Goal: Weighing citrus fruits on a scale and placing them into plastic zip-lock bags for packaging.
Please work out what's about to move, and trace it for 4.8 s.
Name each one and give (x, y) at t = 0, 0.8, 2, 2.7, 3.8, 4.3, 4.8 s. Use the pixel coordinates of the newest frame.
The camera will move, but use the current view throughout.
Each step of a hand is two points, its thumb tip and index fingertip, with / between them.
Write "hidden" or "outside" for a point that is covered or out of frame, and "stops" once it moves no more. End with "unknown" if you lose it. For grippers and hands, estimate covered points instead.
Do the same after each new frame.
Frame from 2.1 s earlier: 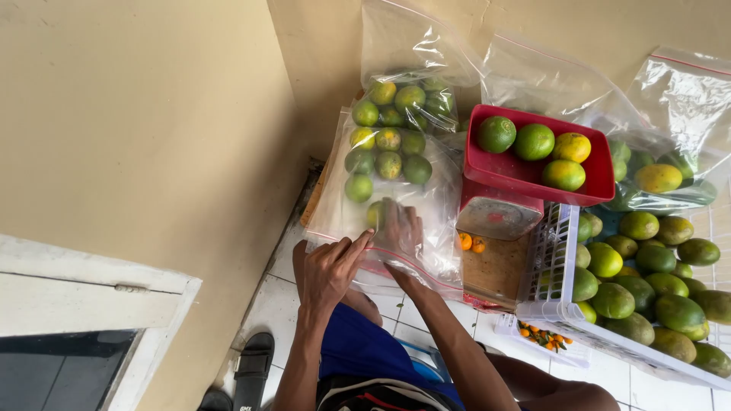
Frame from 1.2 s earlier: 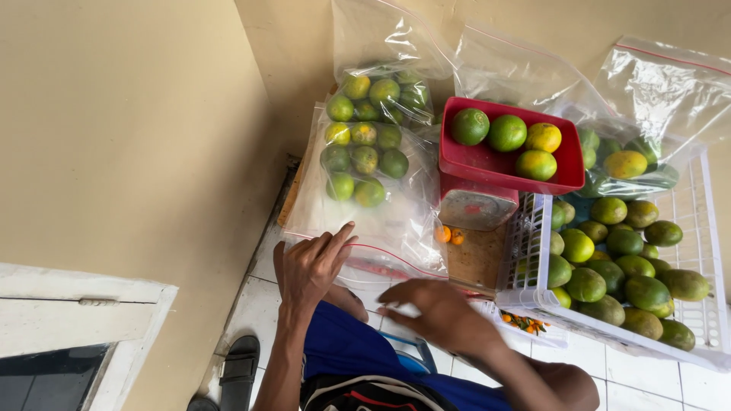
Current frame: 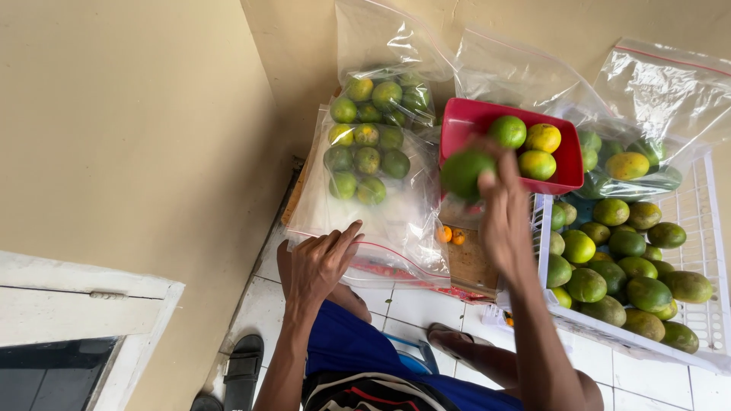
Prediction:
dark green citrus fruit: (466, 172) (403, 212) (405, 198) stops
yellow-green citrus fruit: (537, 166) (537, 166) (537, 166) (548, 158) (353, 228) (349, 213) (349, 213)
right hand: (489, 171)/(477, 135) (415, 220)/(396, 214) (509, 183)/(522, 175) (524, 161)/(572, 155) (364, 251)/(352, 246) (414, 303)/(390, 285) (494, 151)/(528, 119)

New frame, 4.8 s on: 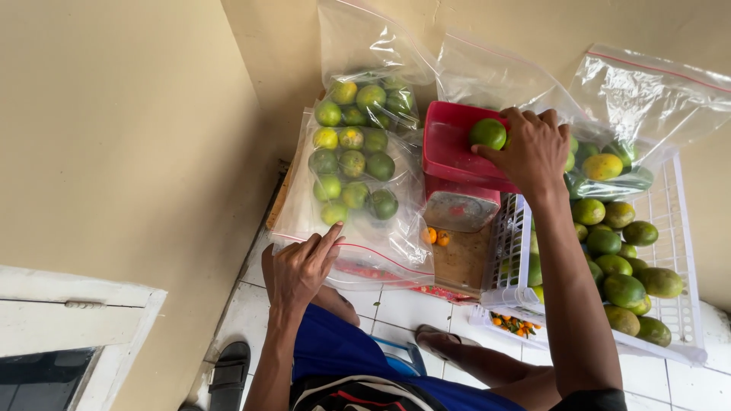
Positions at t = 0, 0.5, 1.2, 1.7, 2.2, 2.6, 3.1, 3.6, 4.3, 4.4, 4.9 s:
bright green citrus fruit: (488, 135) (497, 121) (355, 261) (358, 217) stops
yellow citrus fruit: (520, 138) (520, 138) (520, 138) (520, 138) (520, 138) (474, 137) (495, 123) (353, 282) (396, 223) stops
left hand: (341, 243)/(344, 224) (335, 242)/(337, 224) (336, 243)/(338, 223) (338, 246)/(341, 227) (337, 246)/(341, 227) (340, 249)/(345, 227) (339, 249)/(344, 228) (341, 244)/(342, 222) (340, 245)/(337, 231) (337, 250)/(334, 236) (297, 266)/(269, 235)
right hand: (473, 151)/(505, 120) (479, 135)/(520, 113) (370, 263)/(348, 260) (361, 247)/(351, 234) (378, 281)/(372, 272) (456, 151)/(496, 137) (477, 138)/(512, 112) (370, 273)/(345, 275) (385, 260)/(389, 239) (371, 276)/(363, 259) (422, 274)/(439, 255)

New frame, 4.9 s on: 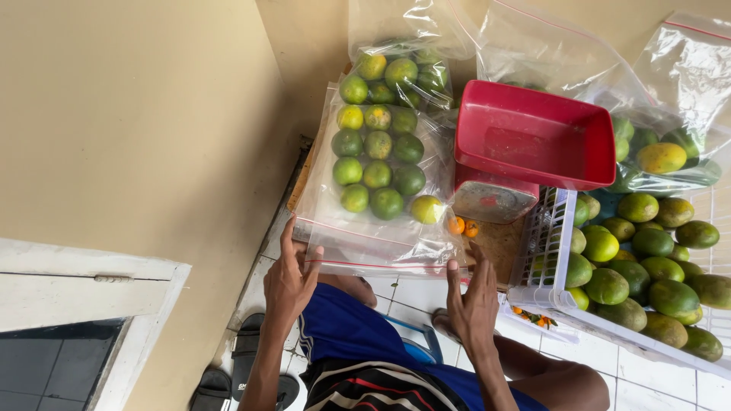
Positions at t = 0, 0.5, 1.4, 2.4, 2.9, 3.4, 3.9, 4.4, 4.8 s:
clear zip-lock bag of citrus: (380, 192) (378, 191) (366, 171) (329, 130) (375, 171) (394, 177) (401, 167) (394, 174) (393, 183)
yellow citrus fruit: (427, 209) (427, 209) (416, 162) (409, 196) (443, 216) (454, 216) (455, 214) (442, 227) (432, 246)
left hand: (320, 251)/(292, 217) (317, 243)/(333, 252) (288, 147)/(303, 164) outside (260, 56)/(266, 91) (284, 72)/(291, 101) (295, 118)/(298, 66) (308, 87)/(317, 80) (340, 98)/(351, 90)
right hand: (452, 266)/(470, 246) (453, 245)/(444, 269) (453, 174)/(430, 186) (559, 83)/(539, 127) (560, 143)/(562, 193) (549, 145)/(563, 204) (563, 136)/(557, 146) (570, 154)/(566, 209) (399, 198)/(469, 114)

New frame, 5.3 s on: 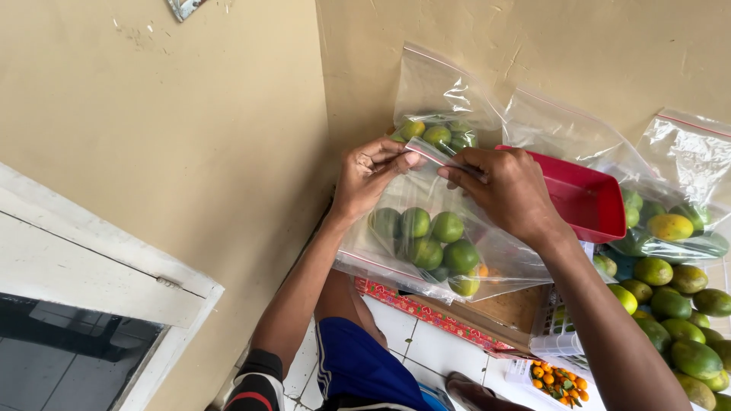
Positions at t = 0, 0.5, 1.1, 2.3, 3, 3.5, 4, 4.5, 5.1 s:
clear zip-lock bag of citrus: (448, 226) (447, 230) (443, 240) stops
left hand: (417, 155)/(418, 149) (420, 163)/(419, 158) (424, 176)/(425, 172) (423, 180)/(425, 177) (429, 181)/(430, 175) (432, 184)/(433, 176) (431, 184)/(432, 179) stops
right hand: (445, 170)/(450, 173) (450, 176)/(451, 185) (450, 199)/(456, 191) (457, 197)/(456, 198) (450, 189)/(455, 186) (445, 190)/(450, 188) (441, 191)/(445, 188) stops

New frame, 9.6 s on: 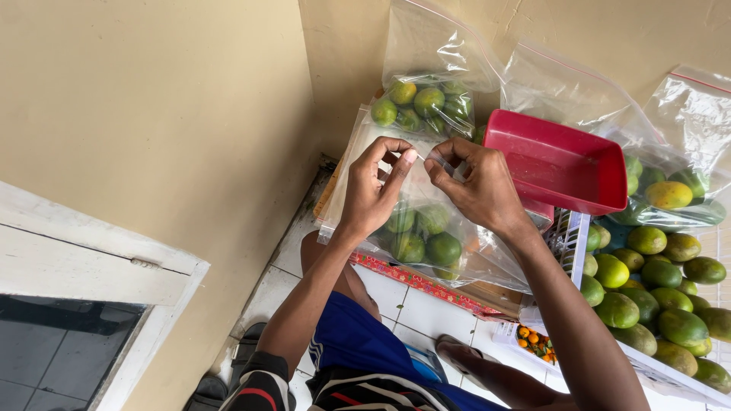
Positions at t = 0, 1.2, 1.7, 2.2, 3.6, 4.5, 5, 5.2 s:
left hand: (410, 154)/(413, 154) (407, 152)/(408, 152) (404, 151)/(407, 150) (410, 155)/(413, 154) (410, 157)/(414, 157) (406, 163)/(417, 155) (401, 159)/(414, 157) (415, 159)/(428, 158)
right hand: (424, 168)/(429, 166) (441, 181)/(445, 179) (448, 188)/(450, 186) (429, 173)/(432, 167) (462, 195)/(462, 193) (456, 192)/(463, 191) (461, 200)/(468, 200) (473, 204)/(478, 202)

